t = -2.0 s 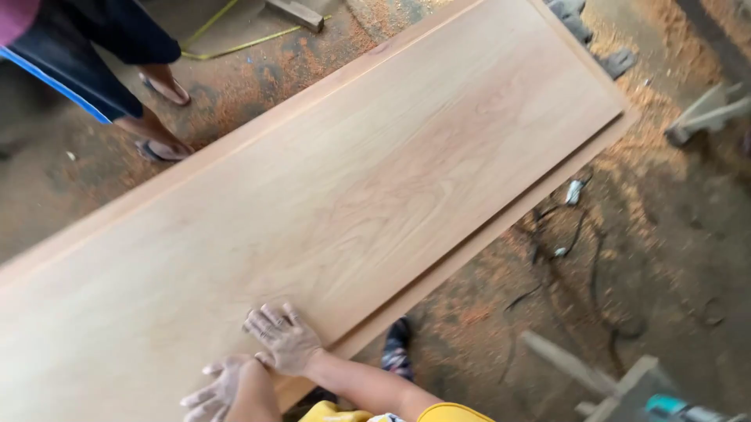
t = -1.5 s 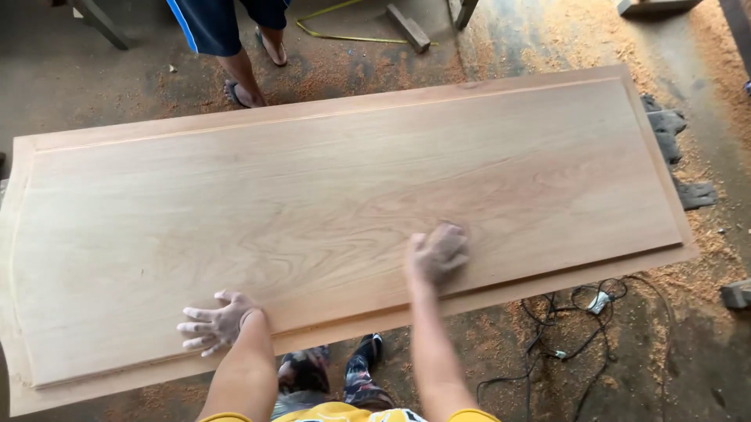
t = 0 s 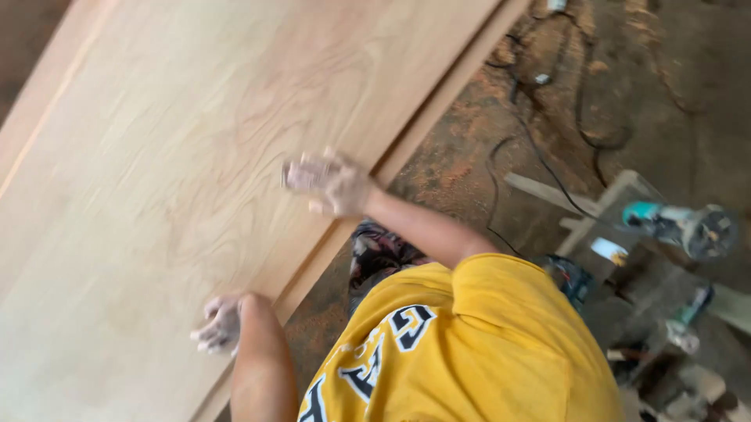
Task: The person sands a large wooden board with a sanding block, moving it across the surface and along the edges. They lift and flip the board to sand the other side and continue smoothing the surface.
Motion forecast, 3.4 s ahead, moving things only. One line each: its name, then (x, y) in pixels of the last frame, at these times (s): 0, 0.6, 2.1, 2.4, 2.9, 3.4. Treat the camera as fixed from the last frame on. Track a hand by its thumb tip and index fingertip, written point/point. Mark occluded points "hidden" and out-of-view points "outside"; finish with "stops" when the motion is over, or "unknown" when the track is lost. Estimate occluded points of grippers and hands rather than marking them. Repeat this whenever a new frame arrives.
small dark sanding block: (293, 176) (426, 53) (350, 86) (340, 89) (390, 10) outside
left hand: (204, 307)/(183, 325) (205, 304)/(184, 318) (205, 313)/(191, 331) (203, 315)/(190, 333) (192, 322)/(174, 340) (237, 297)/(223, 299)
right hand: (332, 161)/(319, 142) (395, 97)/(392, 69) (342, 146)/(330, 115) (308, 175)/(292, 144) (376, 64)/(380, 24) (400, 14)/outside

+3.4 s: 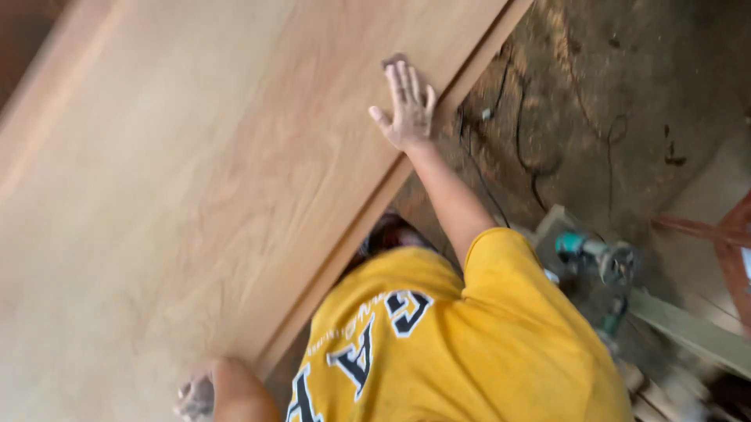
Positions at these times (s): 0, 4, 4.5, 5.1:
small dark sanding block: (395, 64) outside outside outside
left hand: (211, 383)/(197, 386) (281, 201)/(258, 218) (280, 207)/(256, 225) (283, 200)/(258, 218)
right hand: (362, 125)/(377, 85) (463, 4)/outside outside (424, 19)/outside

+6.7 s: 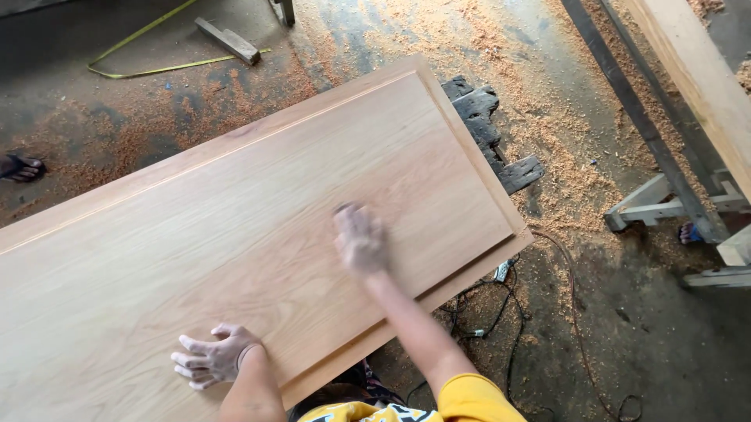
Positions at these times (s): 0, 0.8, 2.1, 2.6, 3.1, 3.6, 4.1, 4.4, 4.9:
small dark sanding block: (345, 212) (262, 233) (246, 226) (438, 171) (275, 268) (278, 247) (396, 134) (338, 159) (389, 91)
right hand: (351, 236)/(356, 215) (274, 248)/(266, 229) (266, 251)/(248, 229) (450, 225)/(429, 210) (301, 278)/(279, 264) (296, 263)/(284, 232) (383, 165)/(382, 138) (318, 207)/(315, 177) (366, 145)/(362, 132)

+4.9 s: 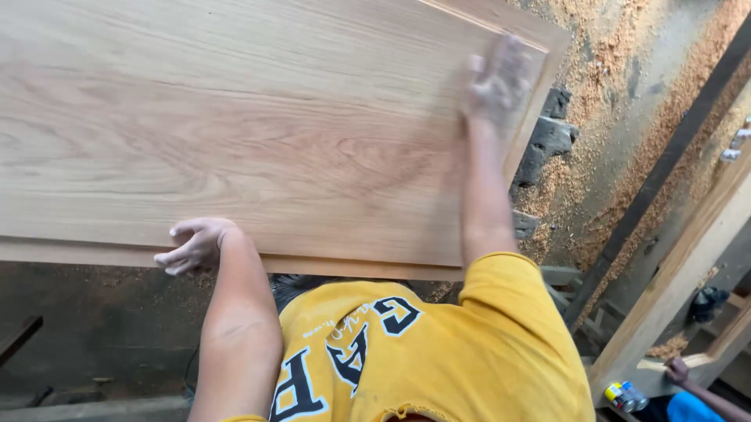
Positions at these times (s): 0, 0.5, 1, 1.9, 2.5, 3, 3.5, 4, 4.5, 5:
small dark sanding block: (509, 47) hidden hidden (495, 138) (443, 156) (212, 104) (308, 85) (185, 21) (64, 6) (115, 30)
left hand: (172, 229)/(154, 253) (174, 224)/(158, 249) (175, 261)/(166, 271) unknown
right hand: (431, 79)/(439, 59) (387, 25)/(396, 38) (416, 55)/(432, 58) (458, 143)/(494, 133) (409, 164)/(441, 152) (287, 116)/(320, 95) (391, 141)/(416, 133) (400, 132)/(426, 124) stops

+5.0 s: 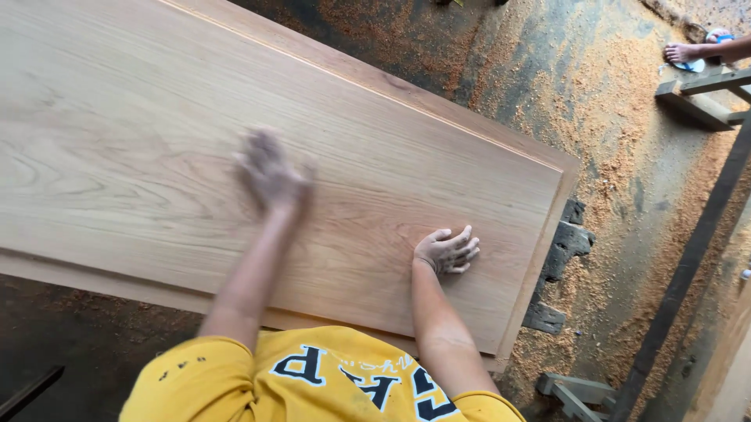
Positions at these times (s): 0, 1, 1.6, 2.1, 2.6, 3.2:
small dark sanding block: (259, 144) (401, 205) (315, 137) (550, 182) (493, 153) (421, 187)
left hand: (310, 157)/(259, 133) (410, 217)/(383, 181) (212, 256)/(176, 278) (212, 252)/(178, 270) (212, 262)/(179, 280) (217, 258)/(185, 274)
right hand: (449, 233)/(470, 228) (442, 241)/(465, 237) (298, 167)/(308, 133) (529, 165)/(556, 161) (465, 148)/(479, 134) (407, 205)/(418, 177)

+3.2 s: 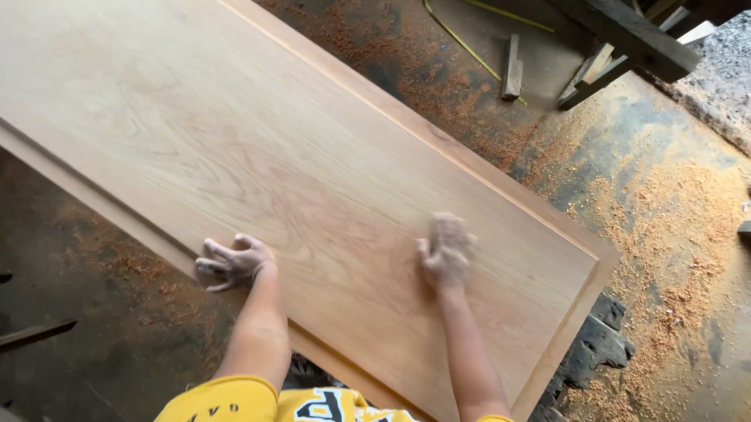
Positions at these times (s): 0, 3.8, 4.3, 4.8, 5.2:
small dark sanding block: (446, 225) (394, 222) (353, 188) (401, 175) (385, 237)
right hand: (428, 240)/(446, 215) (370, 226)/(389, 208) (344, 202)/(368, 183) (378, 174)/(407, 171) (349, 222)/(374, 218)

